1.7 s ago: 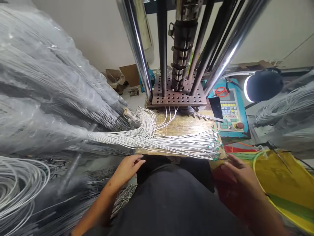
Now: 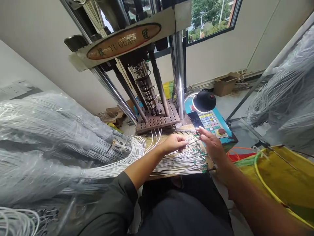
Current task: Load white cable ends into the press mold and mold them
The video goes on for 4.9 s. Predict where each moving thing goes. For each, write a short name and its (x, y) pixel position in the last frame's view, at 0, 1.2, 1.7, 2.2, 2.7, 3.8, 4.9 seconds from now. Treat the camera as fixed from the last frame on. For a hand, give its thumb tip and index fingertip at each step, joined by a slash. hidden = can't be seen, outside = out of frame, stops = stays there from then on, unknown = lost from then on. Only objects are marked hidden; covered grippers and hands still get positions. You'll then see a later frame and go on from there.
white cables with green ends: (189, 140) (183, 134) (186, 139) (191, 138) (189, 140) (186, 144) (187, 145)
left hand: (190, 143)/(185, 147) (182, 139)/(181, 140) (188, 144)/(186, 145) (195, 141)/(192, 143) (196, 140)/(194, 141) (185, 144)/(187, 146) (186, 143)/(188, 145)
right hand: (201, 136)/(198, 129) (200, 136)/(196, 131) (196, 146)/(193, 146) (196, 134)/(193, 129) (193, 134)/(190, 129) (192, 143)/(187, 135) (192, 143)/(186, 135)

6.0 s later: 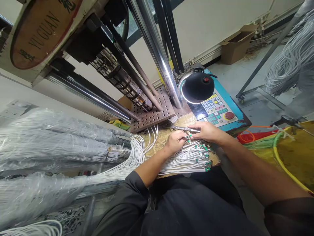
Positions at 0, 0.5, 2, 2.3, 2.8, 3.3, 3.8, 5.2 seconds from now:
metal cable holder bar: (186, 129) (187, 129) (186, 130) (186, 130) (185, 130) (181, 129) stops
white cables with green ends: (186, 138) (179, 136) (181, 138) stops
left hand: (185, 138)/(189, 140) (180, 130)/(182, 131) (181, 137)/(179, 139) (181, 138)/(179, 139) (182, 136)/(181, 137) stops

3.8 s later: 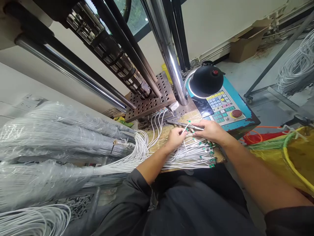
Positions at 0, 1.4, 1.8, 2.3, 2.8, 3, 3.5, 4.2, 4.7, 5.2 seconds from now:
white cables with green ends: (185, 132) (186, 134) (182, 133) (183, 136) (183, 136) (182, 136) (181, 136) stops
left hand: (186, 133)/(187, 133) (186, 132)/(186, 133) (183, 124)/(183, 129) (180, 131)/(181, 133) (181, 131)/(183, 133) (181, 131)/(183, 134) (176, 125)/(178, 127) (174, 132)/(175, 135) (173, 131)/(174, 135) (172, 131)/(173, 135)

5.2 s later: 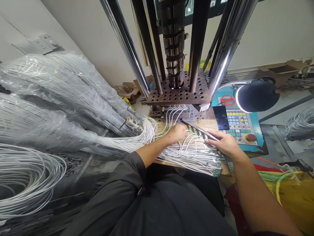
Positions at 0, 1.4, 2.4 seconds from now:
left hand: (185, 131)/(183, 135) (189, 130)/(189, 132) (188, 129)/(188, 132)

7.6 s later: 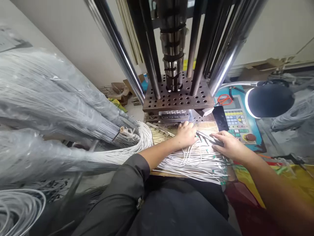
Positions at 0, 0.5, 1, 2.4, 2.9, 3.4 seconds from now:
metal cable holder bar: (205, 136) (206, 136) (214, 132) hidden hidden hidden
white cables with green ends: (192, 148) (192, 146) (198, 142) (174, 126) stops
left hand: (200, 138)/(197, 131) (200, 138)/(195, 132) (208, 134)/(201, 119) (175, 110)/(173, 107) (174, 111)/(173, 110) (176, 117)/(177, 113)
right hand: (212, 144)/(209, 136) (208, 144)/(208, 138) (223, 139)/(218, 130) unknown

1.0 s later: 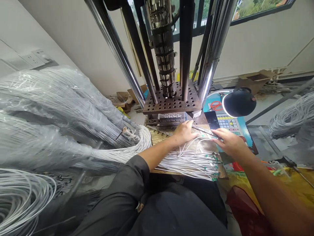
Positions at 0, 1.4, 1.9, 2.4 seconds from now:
white cables with green ends: (191, 142) (171, 128) stops
left hand: (199, 134)/(194, 121) (172, 114)/(170, 112) (171, 115)/(170, 115) (172, 121)/(174, 117)

